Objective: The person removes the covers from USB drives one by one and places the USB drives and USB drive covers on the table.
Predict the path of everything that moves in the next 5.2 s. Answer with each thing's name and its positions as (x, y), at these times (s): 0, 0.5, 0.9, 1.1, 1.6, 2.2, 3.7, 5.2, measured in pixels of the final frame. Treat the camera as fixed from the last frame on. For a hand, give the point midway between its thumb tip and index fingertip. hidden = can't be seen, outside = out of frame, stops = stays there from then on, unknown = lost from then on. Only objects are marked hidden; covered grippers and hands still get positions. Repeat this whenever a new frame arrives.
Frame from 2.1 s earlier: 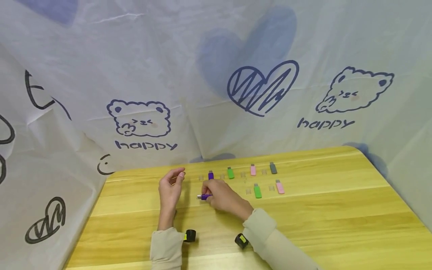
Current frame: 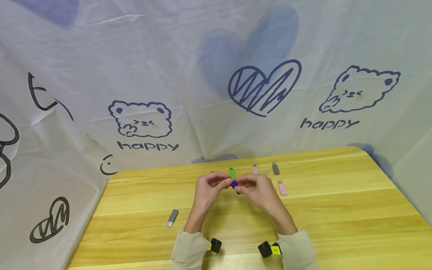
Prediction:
purple USB drive: (235, 185) (234, 185) (237, 185) (238, 185) (238, 186) (242, 182) (239, 196) (239, 196)
clear USB cover: (232, 181) (231, 181) (234, 181) (235, 181) (234, 180) hidden hidden (230, 196)
left hand: (229, 176) (229, 175) (231, 175) (232, 175) (229, 174) (211, 170) (216, 179) (227, 189)
right hand: (232, 183) (233, 183) (234, 183) (236, 183) (236, 184) (239, 180) (237, 188) (264, 172)

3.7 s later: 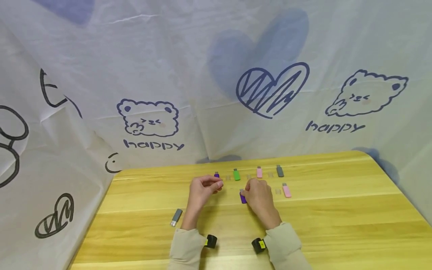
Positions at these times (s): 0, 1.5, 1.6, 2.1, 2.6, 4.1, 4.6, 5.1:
gray USB drive: (177, 217) (177, 217) (177, 217) (177, 217) (177, 217) (186, 211) (216, 188) (233, 183)
clear USB cover: (173, 224) (173, 224) (173, 224) (173, 224) (173, 224) (182, 212) (210, 188) (229, 179)
left hand: (221, 180) (232, 190) (230, 188) (188, 168) (159, 174) (160, 177) (189, 171) (207, 174)
right hand: (241, 189) (269, 173) (267, 173) (232, 179) (186, 202) (185, 209) (210, 188) (229, 181)

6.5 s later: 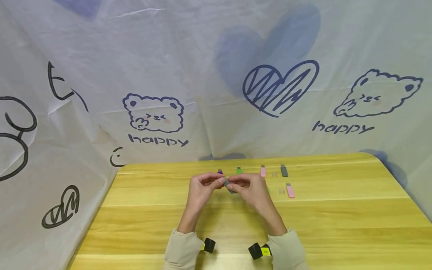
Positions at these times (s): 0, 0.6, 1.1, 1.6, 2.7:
gray USB drive: (229, 186) (230, 189) (231, 188) (222, 195) (222, 197)
clear USB cover: (225, 181) (224, 181) (203, 177) (200, 181) hidden
left hand: (223, 176) (217, 174) (200, 171) (197, 175) unknown
right hand: (225, 180) (226, 183) (228, 183) (219, 188) unknown

